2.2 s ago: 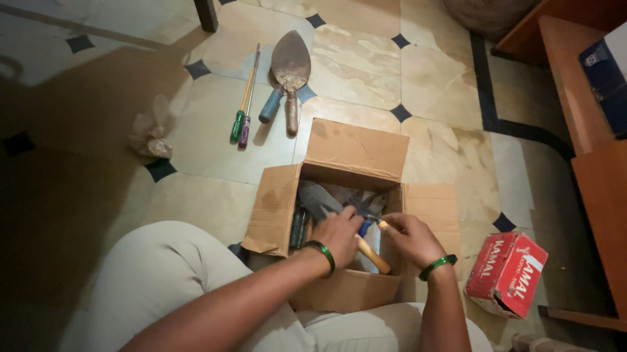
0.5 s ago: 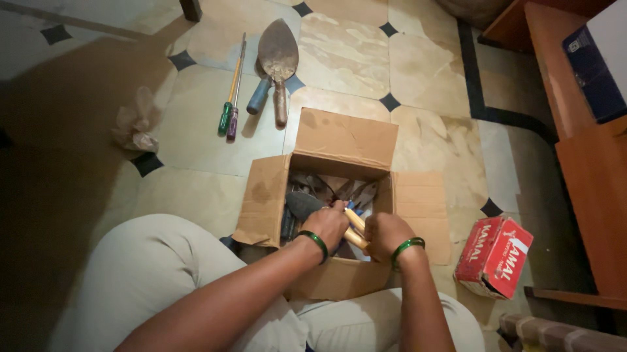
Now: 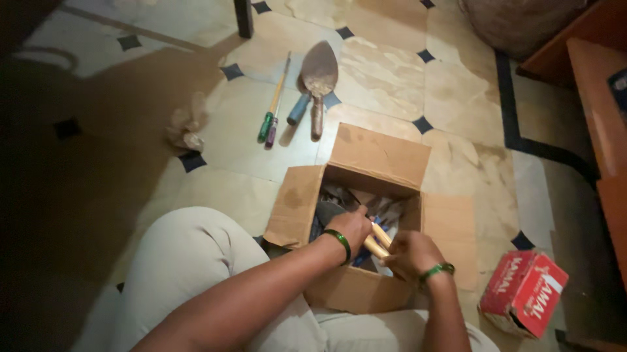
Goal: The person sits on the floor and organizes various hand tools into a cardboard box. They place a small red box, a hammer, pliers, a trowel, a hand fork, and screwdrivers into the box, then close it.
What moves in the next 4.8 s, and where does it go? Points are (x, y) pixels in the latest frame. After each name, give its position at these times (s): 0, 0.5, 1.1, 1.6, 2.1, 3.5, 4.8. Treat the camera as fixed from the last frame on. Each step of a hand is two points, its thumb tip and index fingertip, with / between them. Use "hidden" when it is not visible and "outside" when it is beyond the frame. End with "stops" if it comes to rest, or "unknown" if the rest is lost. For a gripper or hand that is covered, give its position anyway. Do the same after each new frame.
blue-handled trowel: (308, 93) (308, 93) (308, 93) (311, 90) (312, 82) (380, 115) (373, 212)
rusty brown-handled trowel: (319, 84) (319, 84) (319, 84) (319, 84) (329, 86) (437, 131) (380, 224)
wooden-handled garden trowel: (353, 231) (356, 231) (355, 218) (364, 214) (374, 211) (392, 240) (392, 240)
wooden-handled hand fork: (378, 231) (374, 231) (395, 247) stops
pair of long screwdrivers: (274, 110) (277, 89) (282, 103) stops
left hand: (358, 240)/(367, 230) (296, 127)/(288, 128) (300, 125)/(292, 120) (313, 111)/(297, 87) (321, 113)/(301, 95) (374, 166)/(354, 154) (366, 222)/(359, 214)
right hand: (385, 261)/(393, 257) (375, 210)/(375, 215) (350, 210)/(354, 211) (347, 211)/(352, 214) (340, 217)/(345, 219) (383, 222)/(389, 194) (410, 252)/(398, 245)

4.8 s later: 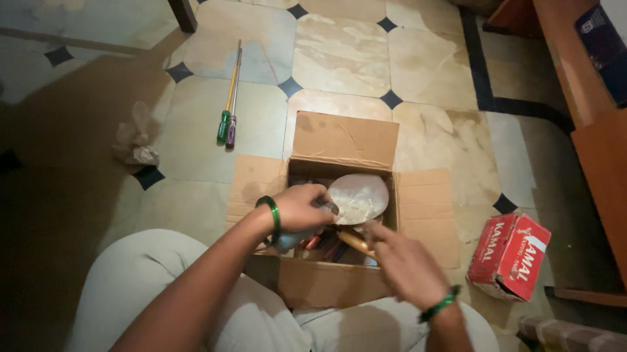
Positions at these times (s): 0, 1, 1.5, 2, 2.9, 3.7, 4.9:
blue-handled trowel: (338, 207) (339, 203) (340, 204) (347, 201) (334, 204) (340, 200) (352, 215)
rusty brown-handled trowel: (348, 219) (329, 220) (328, 220) (313, 230) (335, 217) (341, 217) (359, 235)
wooden-handled garden trowel: (353, 241) (353, 241) (353, 241) (353, 241) (353, 241) (345, 241) (293, 229)
left hand: (333, 220)/(326, 211) (314, 213)/(314, 200) (302, 213)/(301, 205) (311, 208)/(302, 199) (338, 196)/(325, 192) (337, 212)/(324, 185) (355, 258)/(344, 225)
right hand: (379, 246)/(369, 238) (265, 258)/(286, 264) (271, 252)/(282, 236) (312, 221)/(336, 200) (357, 209)/(360, 198) (354, 255)/(373, 234) (277, 277)/(279, 267)

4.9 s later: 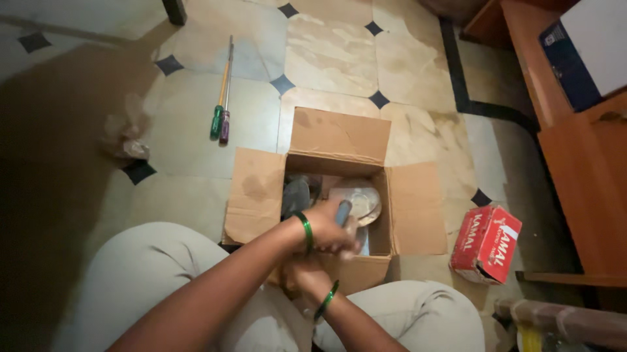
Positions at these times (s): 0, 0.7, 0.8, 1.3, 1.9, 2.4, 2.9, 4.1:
blue-handled trowel: (351, 205) (342, 228) (343, 226) (345, 219) (340, 218) (332, 233) (332, 230) (333, 236)
rusty brown-handled trowel: (357, 225) (345, 247) (345, 245) (345, 243) (341, 243) (343, 240) (344, 240) (346, 245)
wooden-handled garden trowel: (296, 220) (303, 233) (301, 234) (302, 206) (302, 205) (303, 224) stops
wooden-handled hand fork: hidden (285, 254) (283, 260) hidden hidden (287, 235) stops
pair of long screwdrivers: (224, 98) (224, 98) (224, 98) (224, 98) (224, 98) (224, 98) (226, 101) (365, 172)
left hand: (354, 247)/(340, 217) (311, 219)/(296, 212) (306, 227)/(293, 215) (309, 240)/(293, 186) (319, 220)/(294, 188) (285, 157)/(270, 135) (231, 137)/(214, 125) (347, 180)/(333, 159)
right hand: (275, 270)/(276, 261) (339, 243)/(349, 223) (326, 251)/(324, 222) (322, 260)/(322, 234) (321, 258)/(325, 225) (348, 199)/(350, 199) (343, 194)/(346, 187) (366, 200)/(371, 180)

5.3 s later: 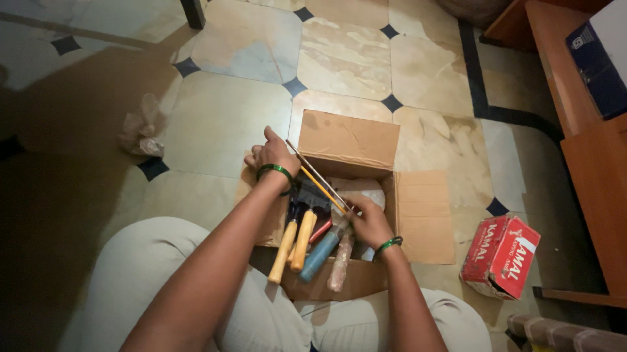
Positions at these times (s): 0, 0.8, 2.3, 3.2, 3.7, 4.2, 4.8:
pair of long screwdrivers: (331, 193) (336, 205) (341, 205) stops
crumpled clear plastic bag: (142, 131) (142, 131) (142, 131) (130, 123) (134, 115) (265, 113) (376, 179)
left hand: (295, 158)/(265, 131) (305, 159)/(277, 141) (319, 165)/(309, 166) (137, 125)/(123, 125) (128, 101)/(124, 105) (255, 87)/(257, 89) (371, 178)/(367, 172)
right hand: (347, 214)/(342, 197) (355, 217)/(353, 213) (406, 205)/(395, 216) (396, 208)/(413, 179) (372, 185)/(393, 165) (361, 186)/(374, 170) (358, 195)/(363, 178)

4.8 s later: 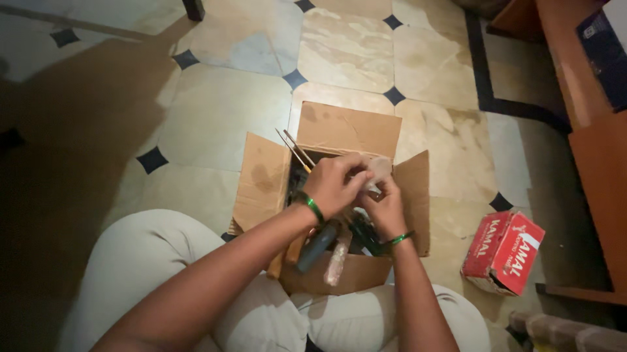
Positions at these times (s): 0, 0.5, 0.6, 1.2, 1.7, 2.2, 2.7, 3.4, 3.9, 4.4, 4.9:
cardboard box: (341, 207) (341, 207) (342, 208) (343, 209) (344, 208) (336, 210) (341, 197) (482, 102) (494, 100) stops
small red Kamal box: (503, 252) (503, 252) (503, 252) (503, 252) (503, 252) (503, 252) (503, 252) (500, 251) (484, 237) (337, 207) (335, 208)
crumpled clear plastic bag: (374, 174) (349, 176) (349, 176) (349, 176) (349, 176) hidden hidden hidden hidden hidden hidden
left hand: (370, 172)/(366, 167) (275, 139)/(247, 124) (270, 153)/(243, 134) (326, 186)/(323, 151) (329, 192)/(297, 121) (297, 196)/(304, 170) (333, 190)/(324, 159) (493, 105)/(472, 85) (374, 200)/(379, 170) (319, 206)/(327, 171) (311, 223)/(309, 185)
right hand: (357, 190)/(363, 173) (391, 180)/(392, 167) (422, 185)/(419, 170) (374, 224)/(369, 211) (376, 224)/(406, 217) (366, 220)/(390, 208) (386, 215)/(405, 203) (480, 245)/(537, 263) (469, 234)/(508, 236) (323, 227)/(341, 188) (350, 231)/(369, 213)

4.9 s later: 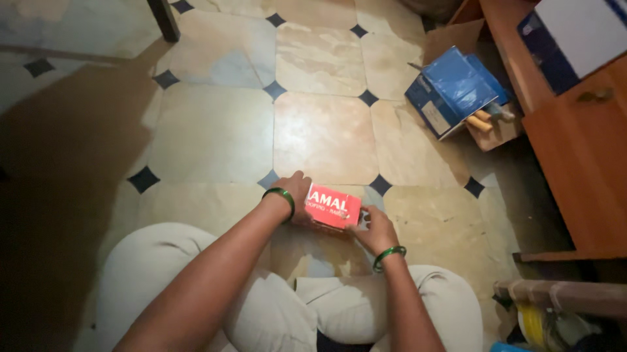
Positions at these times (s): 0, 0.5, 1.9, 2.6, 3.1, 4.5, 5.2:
small red Kamal box: (330, 207) (328, 209) (323, 205) (325, 207) (324, 203) (317, 201) (254, 180)
black Suzuki pouch: hidden hidden (327, 208) (327, 208) (326, 207) (320, 193) (364, 172)
left hand: (310, 222)/(305, 188) (312, 190)/(298, 173) (295, 186)/(299, 171) (294, 190)/(298, 182) (293, 186)/(295, 181) (286, 192)/(289, 173) (348, 191)/(333, 190)
right hand: (347, 228)/(363, 209) (348, 211)/(358, 203) (365, 212)/(367, 194) (366, 207)/(367, 189) (348, 214)/(356, 210) (345, 193)/(349, 186) (407, 175)/(401, 175)

